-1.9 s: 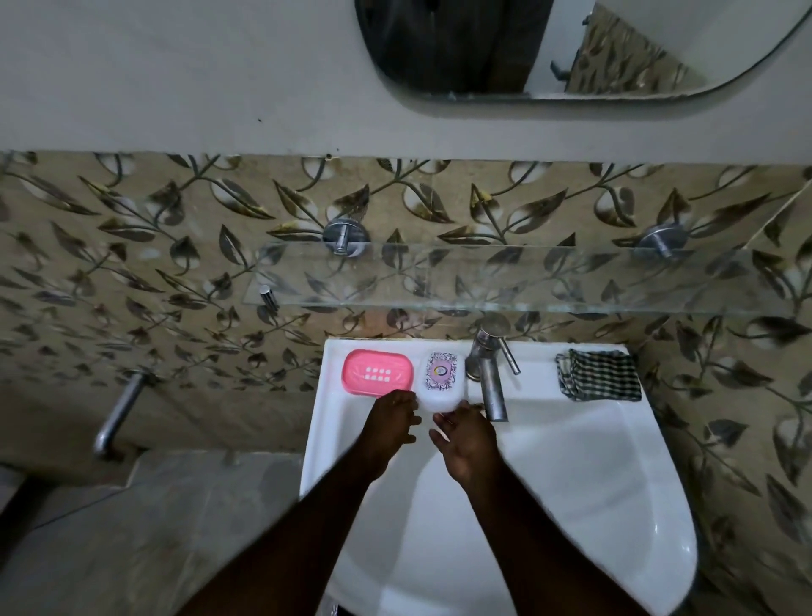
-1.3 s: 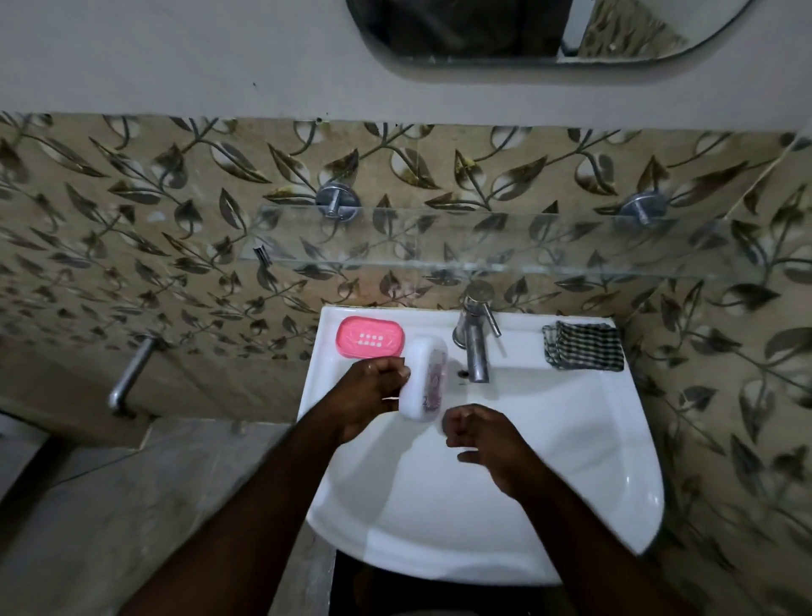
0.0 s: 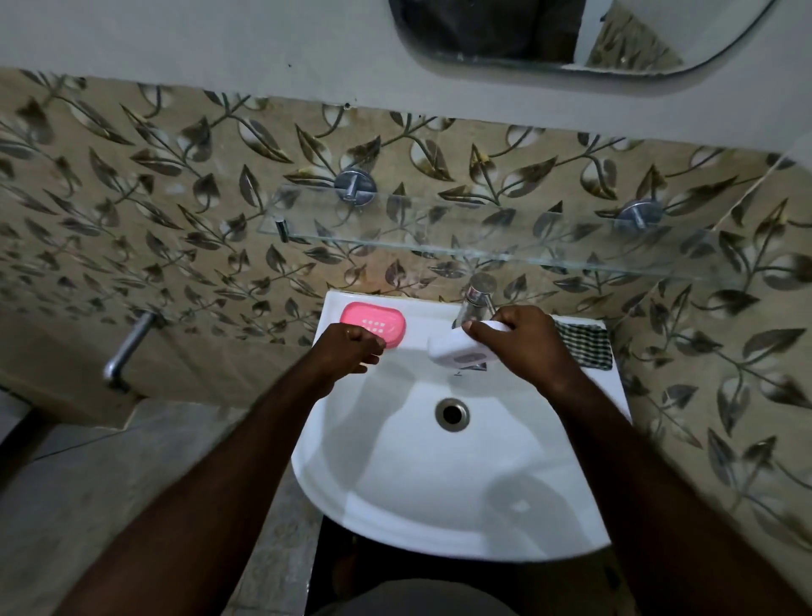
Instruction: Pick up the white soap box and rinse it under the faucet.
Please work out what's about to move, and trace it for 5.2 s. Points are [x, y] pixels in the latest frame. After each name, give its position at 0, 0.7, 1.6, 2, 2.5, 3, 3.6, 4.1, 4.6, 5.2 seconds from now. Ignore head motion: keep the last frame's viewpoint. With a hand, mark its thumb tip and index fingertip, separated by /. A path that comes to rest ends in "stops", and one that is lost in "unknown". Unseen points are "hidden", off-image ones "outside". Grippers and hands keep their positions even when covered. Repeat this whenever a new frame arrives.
white soap box with pink floral label: [464, 347] [465, 364] [470, 337] [469, 339] [441, 315] [449, 316] [446, 324] [440, 315] [436, 323] [456, 348]
left hand: [379, 342]/[382, 348] [382, 394]/[381, 372] [403, 322]/[419, 328] [419, 326]/[426, 321] [397, 322]/[408, 314] [398, 326]/[413, 314] [436, 307]/[453, 313] [411, 297]/[438, 303] [357, 313]/[371, 320] [440, 302]/[480, 321]
right hand: [468, 321]/[504, 343] [475, 335]/[509, 364] [507, 314]/[480, 335] [511, 316]/[483, 331] [501, 300]/[470, 312] [497, 295]/[483, 304] [493, 290]/[485, 300] [480, 293]/[485, 298] [455, 361]/[448, 368] [490, 339]/[481, 341]

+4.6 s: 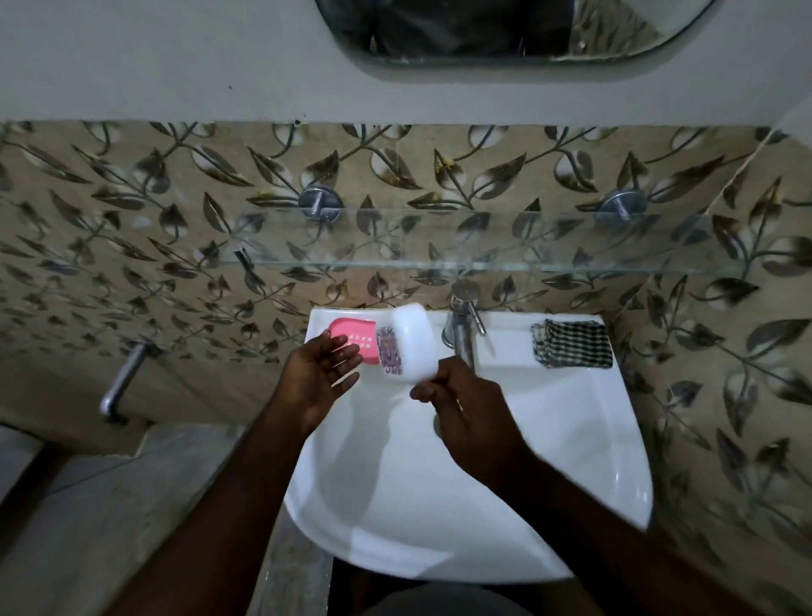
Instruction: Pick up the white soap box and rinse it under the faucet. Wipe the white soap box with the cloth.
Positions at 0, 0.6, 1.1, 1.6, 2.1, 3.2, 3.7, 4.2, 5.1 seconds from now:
white soap box with pink floral label: [409, 343] [436, 366] [456, 370] [440, 350] [454, 358] [400, 354] [358, 366] [380, 342] [385, 348]
dark checkered cloth: [572, 344] [572, 344] [572, 344] [573, 340] [594, 341] [437, 402] [386, 372] [389, 345] [423, 331]
left hand: [334, 334]/[349, 341] [412, 320]/[457, 335] [442, 327]/[484, 338] [415, 314]/[455, 316] [436, 318]/[467, 326] [383, 328]/[407, 341] [366, 335]/[380, 355] [386, 309]/[392, 293] [407, 357]/[410, 335]
right hand: [431, 383]/[423, 392] [470, 353]/[459, 357] [548, 357]/[550, 348] [537, 360]/[550, 329] [609, 330]/[596, 315] [441, 393]/[432, 339] [400, 379]/[392, 315] [431, 373]/[391, 325] [459, 356]/[422, 304]

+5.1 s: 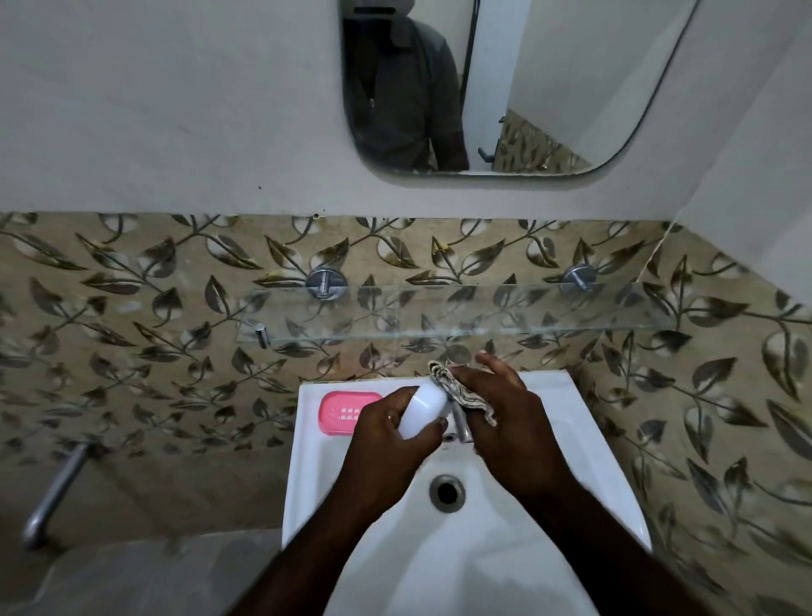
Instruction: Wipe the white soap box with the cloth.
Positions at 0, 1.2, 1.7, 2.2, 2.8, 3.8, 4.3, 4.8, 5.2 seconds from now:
white soap box with pink floral label: [424, 411] [440, 394] [414, 399] [431, 399] [414, 420] [452, 438] [440, 433] [430, 432] [443, 423]
dark checkered cloth: [459, 391] [478, 373] [438, 378] [472, 380] [477, 451] [488, 407] [463, 409] [452, 408] [469, 392]
left hand: [444, 417]/[447, 396] [461, 401]/[462, 373] [446, 397]/[448, 372] [454, 407]/[458, 380] [423, 414]/[422, 365] [457, 460]/[464, 432] [457, 449]/[465, 431] [448, 448]/[450, 435] [451, 444]/[457, 428]
right hand: [483, 414]/[448, 368] [485, 390]/[464, 342] [463, 401]/[428, 354] [474, 386]/[445, 342] [444, 425]/[437, 380] [509, 438]/[480, 377] [482, 437]/[456, 379] [486, 424]/[448, 384] [488, 411]/[460, 366]

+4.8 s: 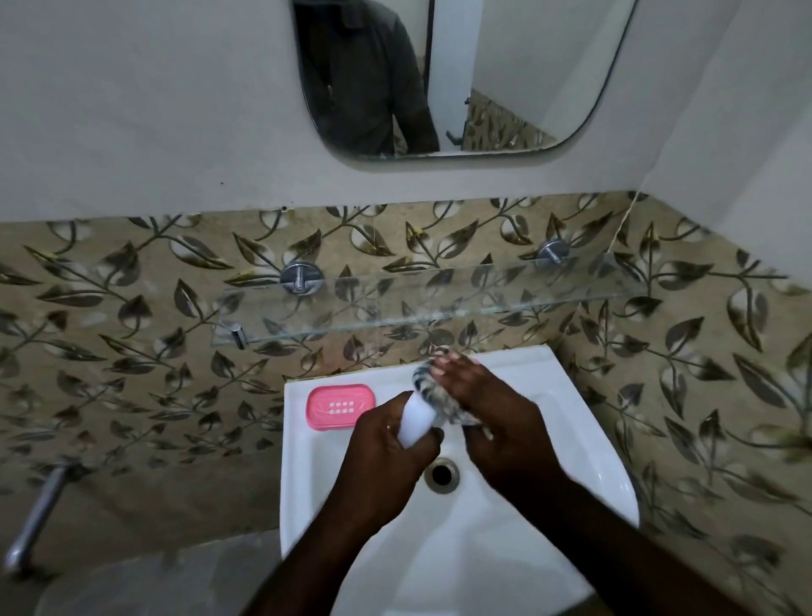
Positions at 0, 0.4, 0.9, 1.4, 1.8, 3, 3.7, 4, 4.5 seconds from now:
white soap box with pink floral label: [419, 417] [431, 406] [412, 415] [414, 409] [423, 409] [427, 384] [426, 395] [426, 400] [426, 407]
dark checkered cloth: [439, 390] [454, 373] [427, 395] [439, 384] [453, 378] [394, 407] [404, 402] [405, 403] [466, 384]
left hand: [438, 430]/[439, 417] [441, 426]/[446, 409] [440, 423]/[442, 408] [431, 423]/[435, 412] [430, 430]/[431, 421] [423, 423]/[433, 404] [427, 432]/[435, 418] [439, 425]/[442, 403] [435, 435]/[446, 384]
right hand: [473, 403]/[433, 367] [474, 390]/[444, 349] [455, 417]/[423, 366] [470, 401]/[432, 358] [478, 402]/[447, 355] [430, 436]/[389, 391] [444, 407]/[406, 402] [444, 390]/[408, 386] [470, 381]/[447, 353]

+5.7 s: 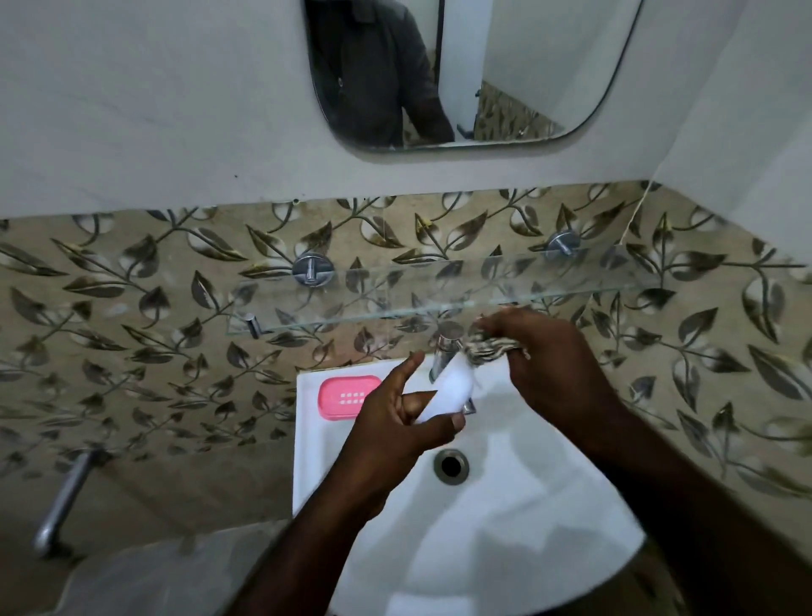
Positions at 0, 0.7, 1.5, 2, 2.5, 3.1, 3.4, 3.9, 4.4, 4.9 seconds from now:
white soap box with pink floral label: [448, 390] [425, 401] [440, 393] [443, 387] [418, 383] [431, 378] [430, 385] [407, 375] [395, 378] [378, 369]
dark checkered cloth: [488, 348] [445, 372] [485, 352] [474, 364] [442, 369] [465, 358] [458, 356] [466, 390] [452, 400] [446, 427]
left hand: [462, 422]/[431, 350] [449, 414]/[446, 399] [457, 396]/[459, 373] [459, 400]/[462, 389] [439, 395]/[442, 383] [438, 399]/[438, 383] [438, 401]/[437, 387] [428, 374]/[406, 333] [367, 332]/[355, 309] [331, 331]/[362, 316]
right hand: [520, 347]/[476, 325] [478, 402]/[432, 342] [469, 347]/[451, 321] [498, 389]/[460, 327] [468, 397]/[429, 335] [480, 377]/[444, 333] [472, 376]/[438, 328] [445, 367]/[429, 339] [429, 372]/[421, 347] [427, 402]/[425, 401]

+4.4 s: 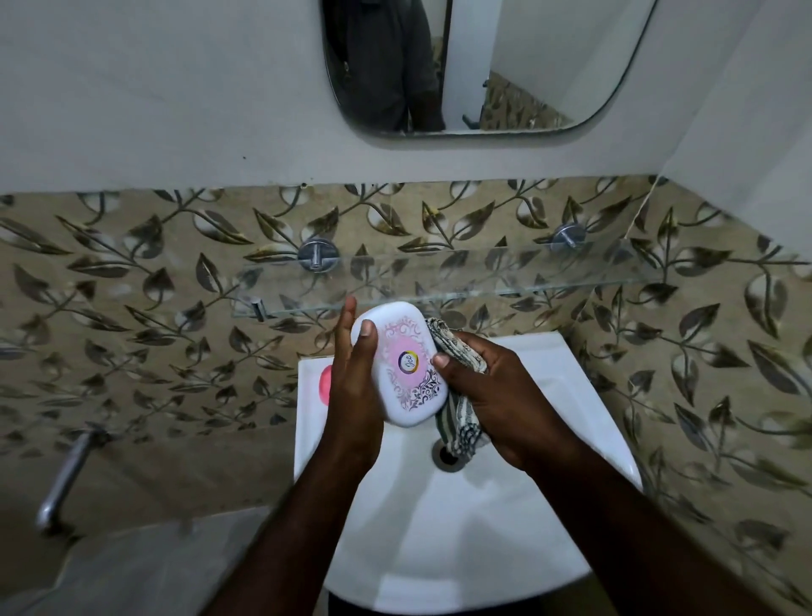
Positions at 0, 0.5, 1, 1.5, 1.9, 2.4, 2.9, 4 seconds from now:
white soap box with pink floral label: [401, 363] [383, 355] [396, 353] [392, 366] [391, 362] [404, 383] [413, 376] [387, 371]
dark checkered cloth: [457, 386] [451, 412] [393, 400] [379, 398] [380, 399] [419, 371] [443, 352] [447, 379]
left hand: [375, 317]/[363, 294] [338, 316]/[367, 302] [361, 314]/[420, 318] [369, 330]/[413, 345] [364, 327]/[418, 342] [368, 331]/[429, 334] [379, 325]/[422, 322] [345, 330]/[399, 328]
right hand: [435, 358]/[427, 334] [432, 387]/[430, 386] [430, 405]/[382, 393] [415, 423]/[367, 397] [425, 418]/[372, 392] [458, 393]/[409, 358] [465, 377]/[435, 317] [444, 381]/[425, 349]

